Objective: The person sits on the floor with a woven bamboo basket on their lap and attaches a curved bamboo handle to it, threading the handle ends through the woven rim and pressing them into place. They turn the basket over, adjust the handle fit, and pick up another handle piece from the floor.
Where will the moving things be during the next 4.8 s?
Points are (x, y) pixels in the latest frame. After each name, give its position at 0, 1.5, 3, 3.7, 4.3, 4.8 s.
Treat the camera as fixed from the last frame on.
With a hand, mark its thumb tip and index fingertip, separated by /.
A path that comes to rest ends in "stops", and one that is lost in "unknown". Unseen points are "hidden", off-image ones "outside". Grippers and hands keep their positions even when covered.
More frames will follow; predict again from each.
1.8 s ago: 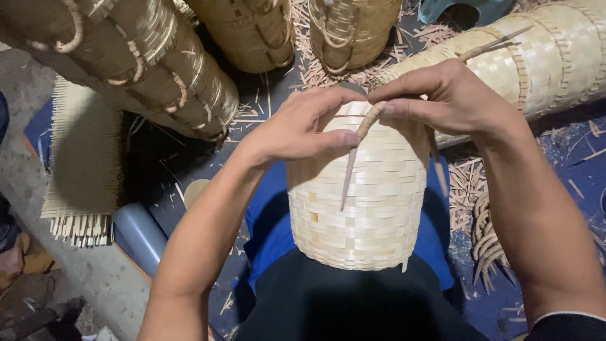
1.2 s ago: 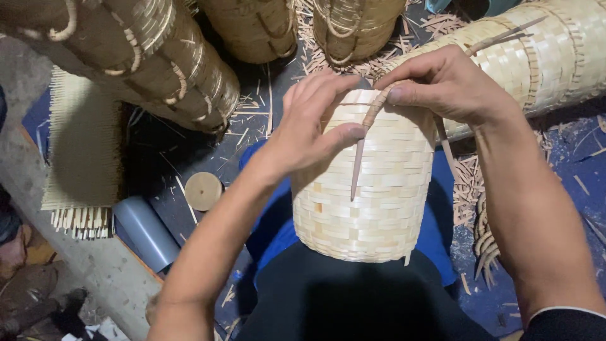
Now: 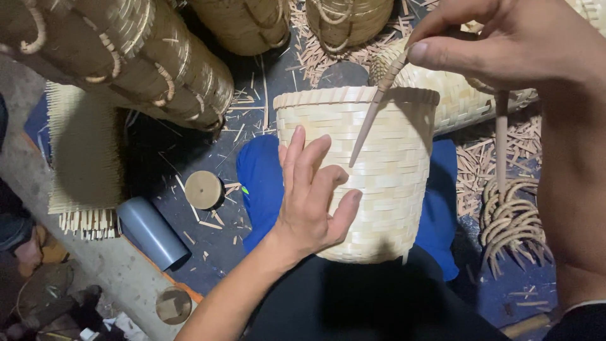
small pale woven bamboo basket: (358, 172) (359, 175) (358, 172) (359, 176) (356, 177) (378, 167)
curved wrapped bamboo handle: (417, 49) (386, 94) (381, 81) (380, 88) (374, 103) (387, 62)
left hand: (356, 194)/(342, 176) (363, 213)/(341, 201) (354, 221)/(343, 199) (362, 222)/(341, 201) (361, 213)/(335, 191) (339, 81)/(350, 52)
right hand: (416, 55)/(416, 46) (380, 112)/(376, 102) (370, 102)/(373, 89) (367, 99)/(366, 95) (358, 119)/(358, 111) (434, 113)/(402, 60)

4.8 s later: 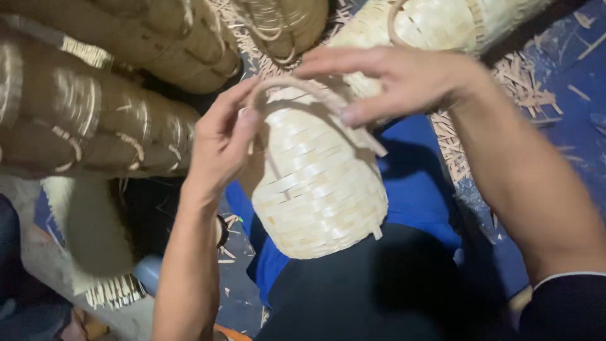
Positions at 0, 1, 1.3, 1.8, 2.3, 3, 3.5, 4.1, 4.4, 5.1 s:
small pale woven bamboo basket: (317, 175) (314, 176) (317, 178) (320, 180) (315, 187) (320, 186) (331, 185) (332, 179) (315, 164) (319, 163)
curved wrapped bamboo handle: (289, 81) (283, 99) (290, 104) (294, 99) (273, 101) (283, 109) (305, 109) (297, 100) (278, 100) (283, 102)
left hand: (255, 111)/(255, 83) (259, 100)/(272, 97) (267, 105)/(279, 96) (265, 104)/(280, 94) (243, 100)/(280, 99) (252, 115)/(294, 107) (284, 110)/(301, 105) (290, 118)/(293, 98) (356, 218)/(340, 203) (356, 214)/(337, 199)
right hand: (343, 113)/(303, 75) (325, 170)/(298, 97) (330, 178)/(304, 105) (334, 167)/(306, 98) (290, 115)/(299, 102) (300, 122)/(306, 109) (319, 131)/(338, 122) (315, 119)/(337, 125) (303, 117)/(319, 109) (299, 117)/(318, 116)

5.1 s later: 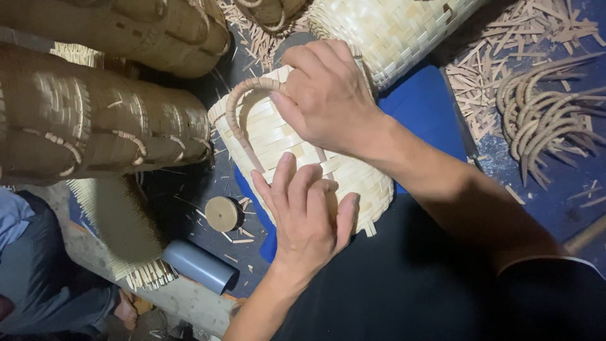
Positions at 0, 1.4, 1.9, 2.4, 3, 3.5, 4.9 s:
small pale woven bamboo basket: (305, 147) (370, 146) (342, 153) (347, 150) (346, 139) (348, 135) (337, 140)
curved wrapped bamboo handle: (256, 83) (265, 200) (265, 207) (271, 206) (262, 190) (261, 177) (259, 175)
left hand: (351, 196)/(329, 183) (280, 211)/(241, 168) (309, 189)/(291, 181) (302, 190)/(297, 178) (297, 216)/(272, 170) (327, 204)/(298, 194) (312, 203)/(294, 194)
right hand: (277, 99)/(298, 94) (383, 130)/(364, 65) (373, 165)/(351, 84) (374, 154)/(354, 81) (376, 121)/(352, 64) (366, 108)/(348, 58) (372, 77)/(361, 52)

